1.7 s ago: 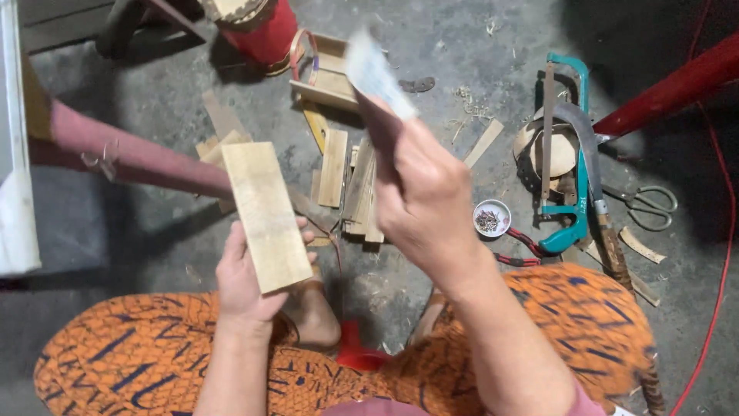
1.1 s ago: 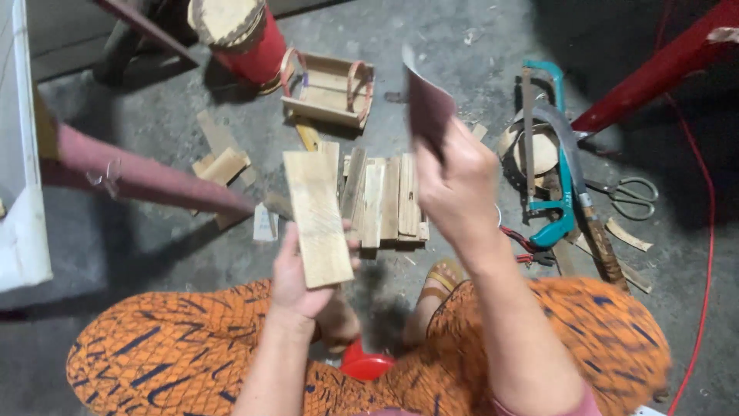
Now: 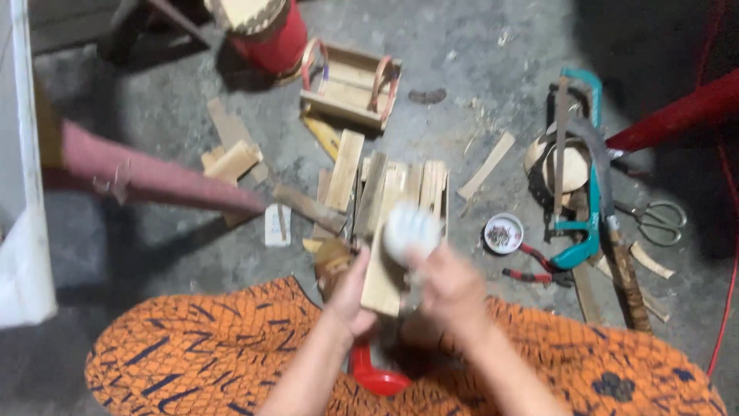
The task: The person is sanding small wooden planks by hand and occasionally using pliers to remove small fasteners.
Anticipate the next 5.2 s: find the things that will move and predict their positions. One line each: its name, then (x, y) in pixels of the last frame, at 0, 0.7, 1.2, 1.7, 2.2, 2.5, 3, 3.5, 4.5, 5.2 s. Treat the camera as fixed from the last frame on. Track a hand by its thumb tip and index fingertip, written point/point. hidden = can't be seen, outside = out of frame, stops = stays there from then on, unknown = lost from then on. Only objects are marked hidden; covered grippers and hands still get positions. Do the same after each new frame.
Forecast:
wide light wooden plank: (389, 263) (381, 266) (381, 276) (377, 268) (381, 274) (387, 282) (380, 264) (381, 255) (369, 266) (362, 242)
sandpaper sheet with white printed back: (411, 232) (384, 281) (438, 223) (459, 207) (431, 223) (417, 243) (436, 218) (400, 208) stops
left hand: (368, 241)/(405, 248) (365, 256)/(389, 270) (360, 268)/(392, 294) (355, 263)/(386, 280) (361, 275)/(389, 285) (370, 313)/(391, 283) (375, 290)/(359, 248) (360, 268)/(354, 243) (341, 287)/(337, 256) (349, 268)/(339, 228)
right hand: (423, 270)/(414, 256) (394, 282)/(370, 251) (442, 246)/(422, 215) (453, 218)/(447, 197) (427, 230)/(420, 227) (422, 242)/(413, 248) (434, 217)/(432, 210) (425, 239)/(422, 251) (454, 290)/(463, 285) (525, 263)/(532, 250)

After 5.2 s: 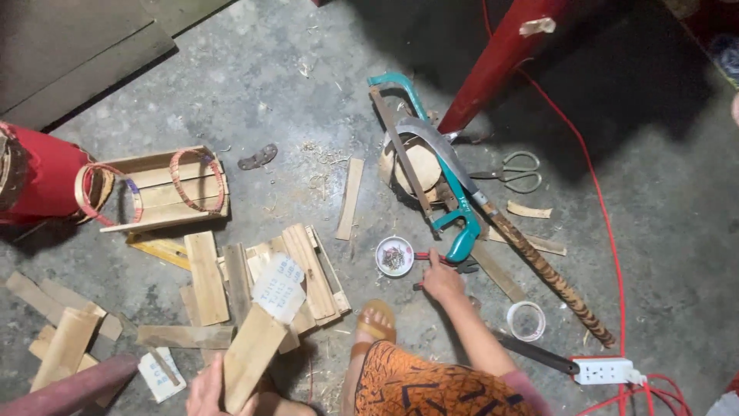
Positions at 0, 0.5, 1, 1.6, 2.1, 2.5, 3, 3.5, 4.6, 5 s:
wide light wooden plank: (254, 350) (265, 352) (268, 384) outside outside outside outside outside outside outside
red-handled pliers: (445, 261) (466, 311) (597, 393) outside outside outside outside outside outside outside
left hand: (253, 387)/(217, 354) (271, 385)/(231, 346) outside/(243, 373) outside outside outside outside outside outside outside
right hand: (430, 268)/(433, 249) (475, 310)/(475, 300) (541, 380)/(559, 316) outside/(269, 407) outside/(286, 395) outside outside outside outside outside

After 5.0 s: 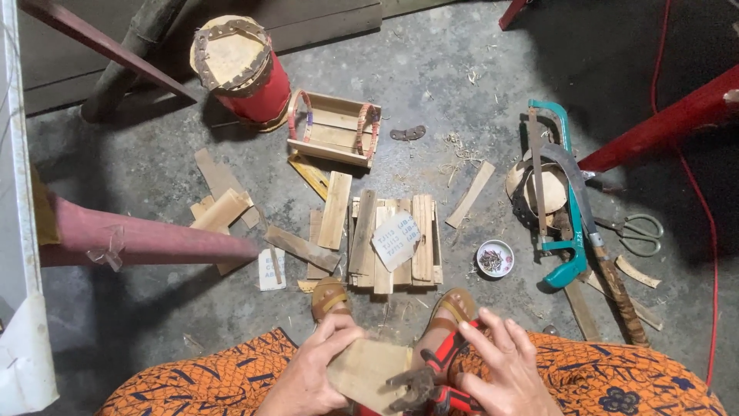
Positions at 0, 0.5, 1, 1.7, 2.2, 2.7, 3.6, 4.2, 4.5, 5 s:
wide light wooden plank: (369, 372) (371, 379) (373, 379) (370, 370) (354, 349) (339, 335) (346, 290) (339, 281) stops
red-handled pliers: (441, 378) (441, 383) (442, 381) (420, 380) (423, 362) (431, 356) (555, 269) (511, 280) (502, 279) (515, 285)
left hand: (377, 395)/(374, 340) (383, 384)/(380, 340) (381, 390)/(377, 351) (385, 383)/(390, 349) (403, 358)/(379, 316) (356, 325)/(354, 307) (357, 307)/(354, 265) (348, 289)/(347, 256) stops
right hand: (450, 396)/(471, 389) (439, 405)/(462, 388) (453, 379)/(461, 379) (418, 403)/(424, 351) (438, 406)/(420, 331) (462, 402)/(434, 326) (578, 313)/(544, 262) (511, 289)/(517, 263) (487, 295)/(504, 269) (510, 287)/(514, 267)

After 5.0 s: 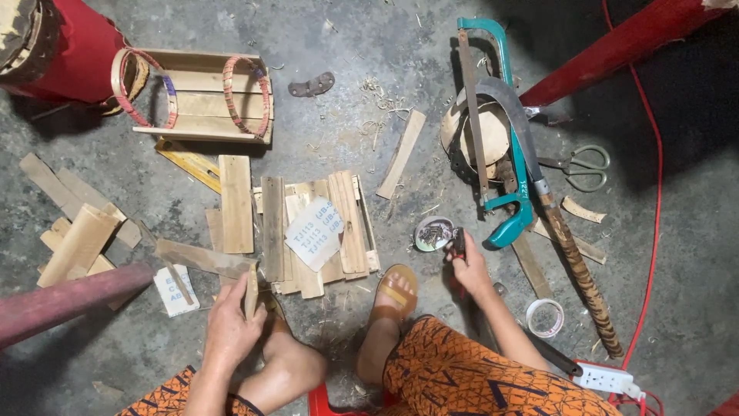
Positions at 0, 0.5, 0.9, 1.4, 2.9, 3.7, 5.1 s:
wide light wooden plank: (251, 292) (249, 291) (246, 288) (212, 279) (213, 291) stops
sandpaper sheet with white printed back: (315, 233) (315, 233) (315, 233) (315, 233) (315, 233) (315, 233) (290, 353)
red-handled pliers: (458, 252) (458, 253) (464, 269) (463, 247) (463, 287) stops
narrow grayish wooden plank: (273, 229) (273, 229) (273, 229) (273, 229) (273, 229) (277, 223) (298, 335)
left hand: (261, 307)/(253, 268) (260, 306)/(246, 267) (256, 304)/(240, 267) (226, 288)/(212, 270) (335, 344)/(340, 336) (287, 264)/(277, 255) (292, 393)/(298, 397)
right hand: (454, 254)/(457, 228) (453, 234)/(451, 235) (450, 233)/(448, 236) (447, 234)/(447, 237) (422, 269)/(418, 264) (469, 214)/(453, 185) (301, 367)/(276, 344)

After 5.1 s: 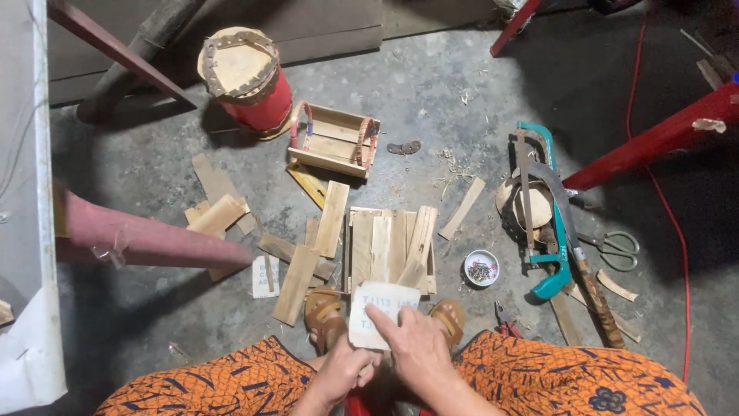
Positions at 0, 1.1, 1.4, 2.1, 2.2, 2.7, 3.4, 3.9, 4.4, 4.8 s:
sandpaper sheet with white printed back: (382, 315) (374, 321) (367, 323) (406, 278) (402, 286) (370, 338) (393, 299) (416, 266) (399, 278) (459, 237)
narrow grayish wooden plank: (393, 300) (379, 296) (379, 302) (369, 321) (360, 325) (353, 338) (373, 323) (382, 323) (363, 334) (361, 339)
left hand: (373, 355)/(377, 359) (383, 352)/(381, 337) (373, 365)/(372, 341) (348, 354)/(356, 340) (341, 354)/(349, 333) (344, 302)/(348, 302) (369, 347)/(370, 328) (370, 358)/(373, 329) (350, 338)/(367, 336) (350, 339)/(376, 333)
right hand: (383, 336)/(371, 309) (396, 324)/(378, 303) (389, 315)/(370, 313) (428, 298)/(395, 270) (434, 309)/(393, 286) (368, 344)/(357, 317) (392, 319)/(387, 294) (400, 279)/(386, 277) (379, 304)/(375, 281) (457, 274)/(452, 227)

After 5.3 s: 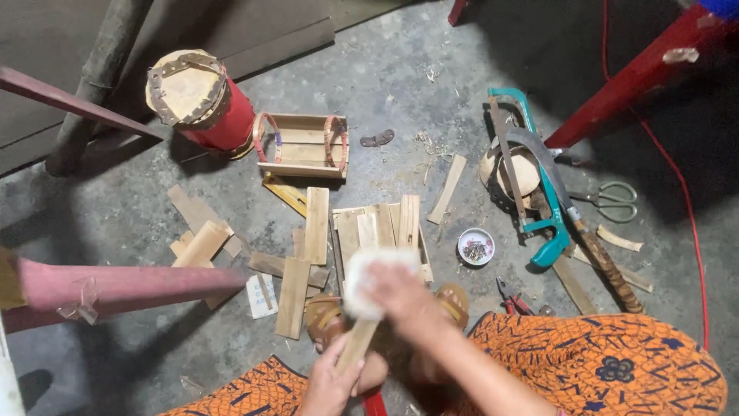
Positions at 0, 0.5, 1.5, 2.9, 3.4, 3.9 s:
sandpaper sheet with white printed back: (381, 282) (351, 331) (382, 270) (349, 323) (385, 269) (396, 247)
narrow grayish wooden plank: (363, 326) (353, 289) (359, 322) (357, 301) (369, 326) (340, 296)
left hand: (364, 358)/(363, 337) (358, 347)/(344, 319) (364, 363)/(362, 334) (362, 362)/(356, 342) (379, 368)/(369, 339) (347, 343)/(334, 313)
right hand: (376, 298)/(362, 283) (361, 340)/(349, 325) (377, 270)/(373, 268) (347, 343)/(343, 310) (375, 288)/(365, 266) (409, 286)/(392, 251)

